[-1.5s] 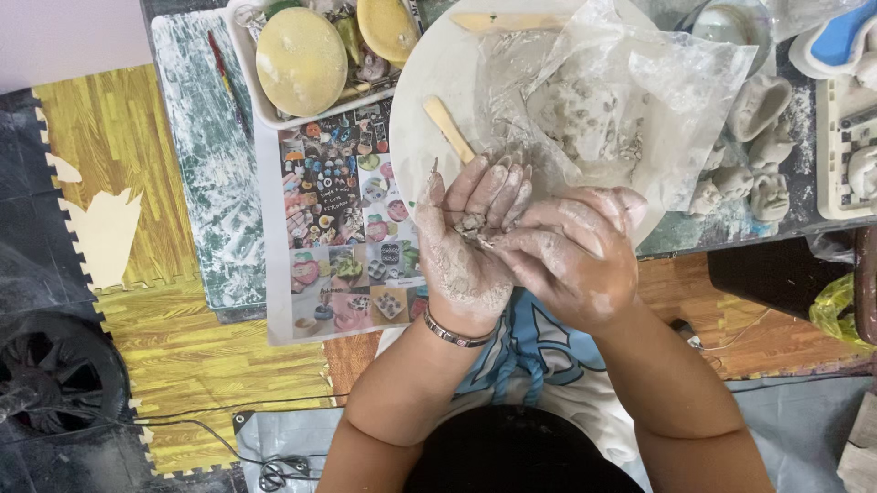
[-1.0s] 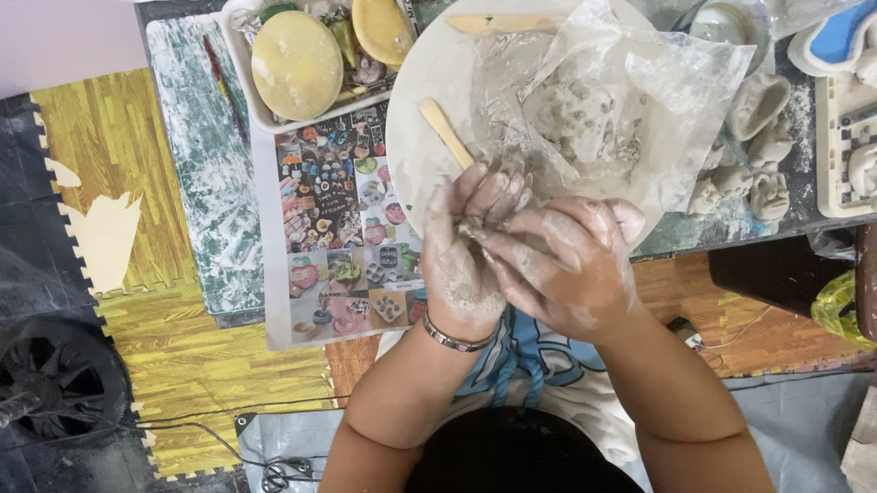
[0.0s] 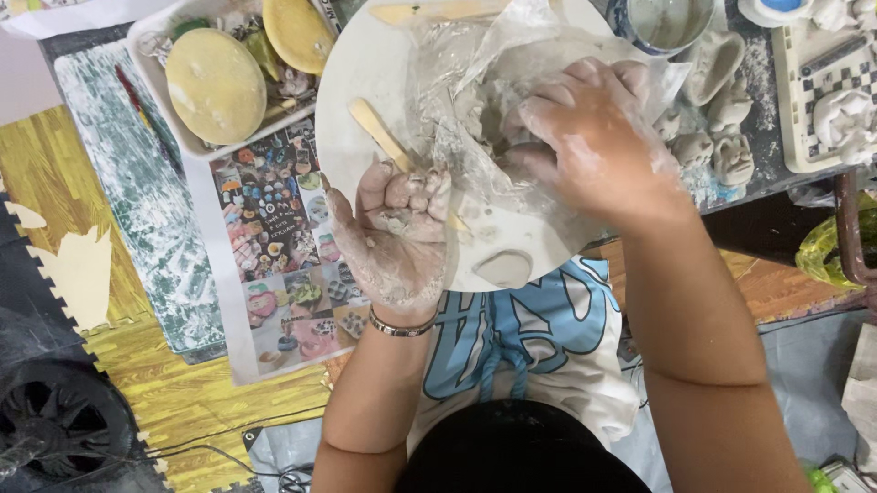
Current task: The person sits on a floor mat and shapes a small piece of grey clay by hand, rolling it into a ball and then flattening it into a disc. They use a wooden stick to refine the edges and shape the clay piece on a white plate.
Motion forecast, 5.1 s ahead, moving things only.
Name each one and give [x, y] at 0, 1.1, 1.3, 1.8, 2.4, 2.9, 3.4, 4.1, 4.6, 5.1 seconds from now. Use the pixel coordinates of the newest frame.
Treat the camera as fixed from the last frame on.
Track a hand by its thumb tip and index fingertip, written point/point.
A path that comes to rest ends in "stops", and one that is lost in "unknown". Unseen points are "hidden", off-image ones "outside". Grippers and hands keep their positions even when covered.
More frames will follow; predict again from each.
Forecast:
small lump of grey clay: [395, 223] [396, 223] [398, 221] [397, 220] [399, 222] [397, 217] [397, 205] [408, 207] [409, 209] hidden
left hand: [327, 199]/[380, 170] [336, 197]/[385, 174] [341, 196]/[389, 170] [352, 197]/[384, 171] [353, 202]/[387, 174] [333, 197]/[374, 150] [332, 183]/[384, 127] [348, 186]/[396, 133] [349, 191]/[395, 135] [381, 168]/[400, 118]
right hand: [521, 164]/[526, 129] [537, 95]/[563, 77] [543, 129]/[559, 115] [494, 179]/[502, 135] [507, 165]/[514, 136] [420, 221]/[419, 205] [531, 140]/[529, 97] [532, 159]/[523, 139] [439, 201]/[453, 199] [430, 240]/[413, 203]

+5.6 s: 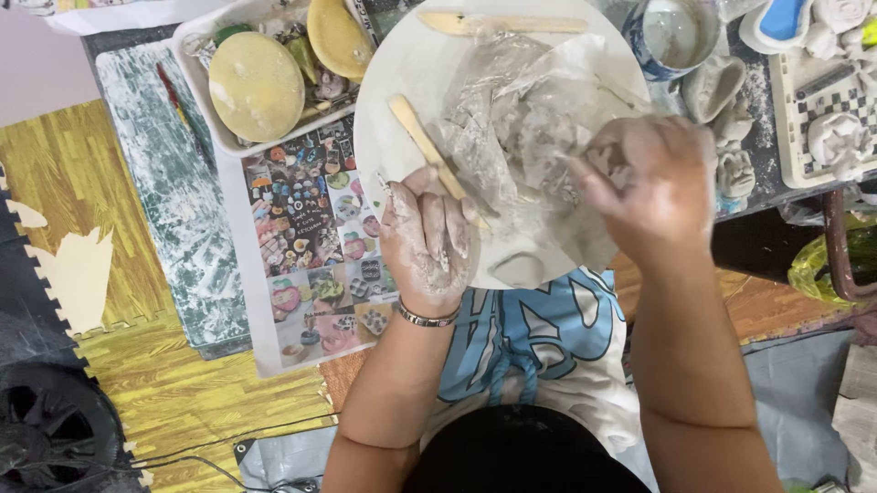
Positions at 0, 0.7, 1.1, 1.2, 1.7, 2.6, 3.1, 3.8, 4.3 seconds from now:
small lump of grey clay: hidden [430, 212] [424, 213] [416, 214] [423, 219] [435, 227] [429, 225] [452, 229] [471, 231]
left hand: [391, 192]/[431, 170] [360, 201]/[410, 137] [369, 201]/[421, 131] [367, 208]/[422, 134] [366, 222]/[425, 154] [368, 218]/[430, 154] [375, 210]/[432, 151] [427, 190]/[423, 139] [402, 189]/[400, 132]
right hand: [565, 159]/[600, 151] [546, 121]/[569, 122] [443, 218]/[474, 221] [426, 223]/[457, 215] [426, 238]/[453, 225] [568, 174]/[595, 162] [449, 233]/[454, 214] [461, 237]/[455, 213] [495, 243]/[501, 220]

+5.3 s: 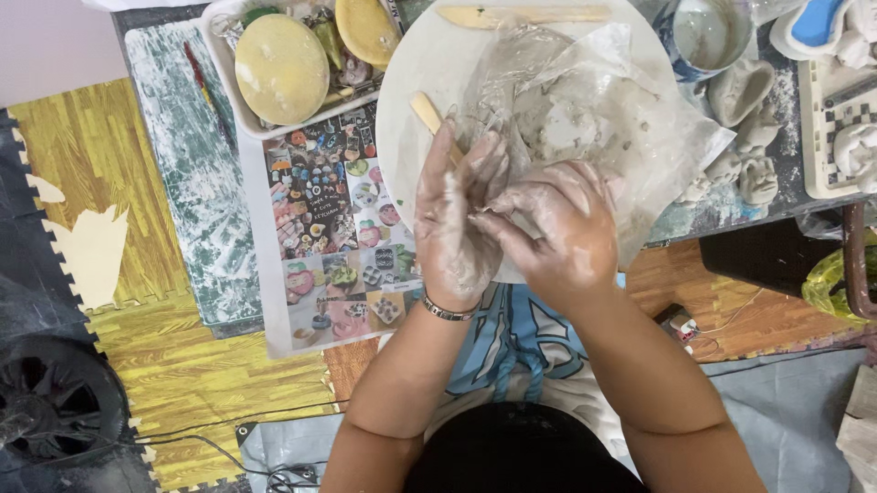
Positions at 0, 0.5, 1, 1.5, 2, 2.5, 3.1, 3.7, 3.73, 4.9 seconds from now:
small lump of grey clay: [476, 214] [469, 215] [463, 212] [456, 210] [456, 212] [456, 214] [474, 209] hidden hidden hidden
left hand: [450, 183]/[448, 126] [419, 180]/[432, 123] [441, 188]/[437, 125] [405, 187]/[426, 125] [396, 192]/[434, 125] [408, 185]/[439, 126] [448, 175]/[428, 122] [452, 225]/[477, 136] [454, 225]/[478, 134] [530, 259]/[552, 117]
right hand: [485, 219]/[507, 206] [484, 217]/[515, 199] [475, 204]/[495, 196] [510, 207]/[512, 191] [500, 214]/[503, 198] [488, 224]/[510, 204] [499, 210]/[503, 194] [474, 271]/[461, 172] [481, 270]/[467, 171] [583, 278]/[640, 142]

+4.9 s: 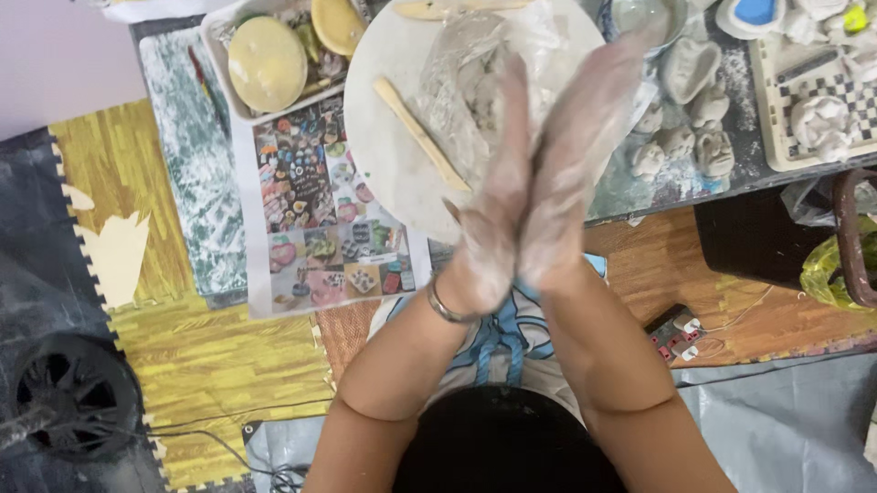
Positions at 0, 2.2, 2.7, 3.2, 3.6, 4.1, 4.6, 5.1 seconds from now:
left hand: [472, 201]/[498, 87] [412, 229]/[437, 112] [291, 188]/[359, 60] [406, 245]/[386, 83] [511, 199]/[480, 107] [373, 185]/[428, 101] [405, 204]/[449, 166] [407, 191]/[448, 165]
right hand: [519, 217]/[555, 92] [389, 202]/[458, 135] [439, 279]/[481, 167] [449, 282]/[467, 152] [624, 189]/[608, 31] [482, 186]/[478, 150] outside outside

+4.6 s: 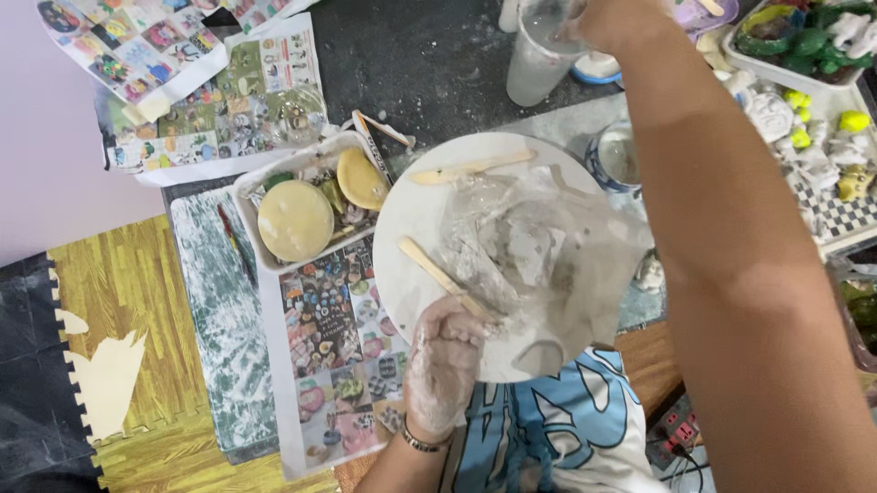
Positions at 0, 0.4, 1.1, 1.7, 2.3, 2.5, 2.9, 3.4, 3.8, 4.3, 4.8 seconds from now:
left hand: [422, 350]/[456, 304] [421, 333]/[456, 302] [365, 330]/[382, 253] [445, 418]/[461, 287] [424, 386]/[474, 268] [453, 397]/[490, 278] [469, 489]/[525, 321] outside/[515, 423] outside/[586, 460] outside/[573, 476] outside/[589, 479]
right hand: [560, 40]/[577, 30] [565, 34]/[568, 18] [480, 253]/[479, 219] [478, 420]/[477, 329] [503, 396]/[502, 298] [516, 359]/[516, 269] [548, 401]/[555, 329] outside outside outside outside

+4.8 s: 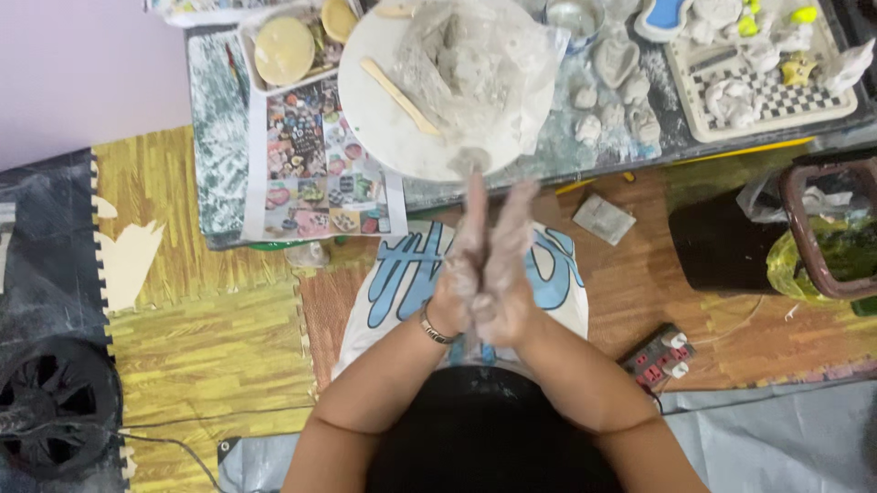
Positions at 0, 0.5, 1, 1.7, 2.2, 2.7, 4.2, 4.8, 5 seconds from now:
left hand: [447, 260]/[475, 168] [472, 276]/[503, 188] [475, 276]/[515, 191] [450, 243]/[503, 208] [473, 270]/[507, 195] [446, 233]/[513, 193] [472, 294]/[490, 276] [492, 274]/[498, 259] [492, 281]/[495, 251]
right hand: [509, 279]/[536, 209] [528, 263]/[547, 171] [523, 249]/[562, 181] [470, 242]/[497, 173] [520, 238]/[549, 174] [491, 261]/[510, 183] [490, 291]/[471, 260] [482, 295]/[466, 249] [484, 284]/[465, 250]

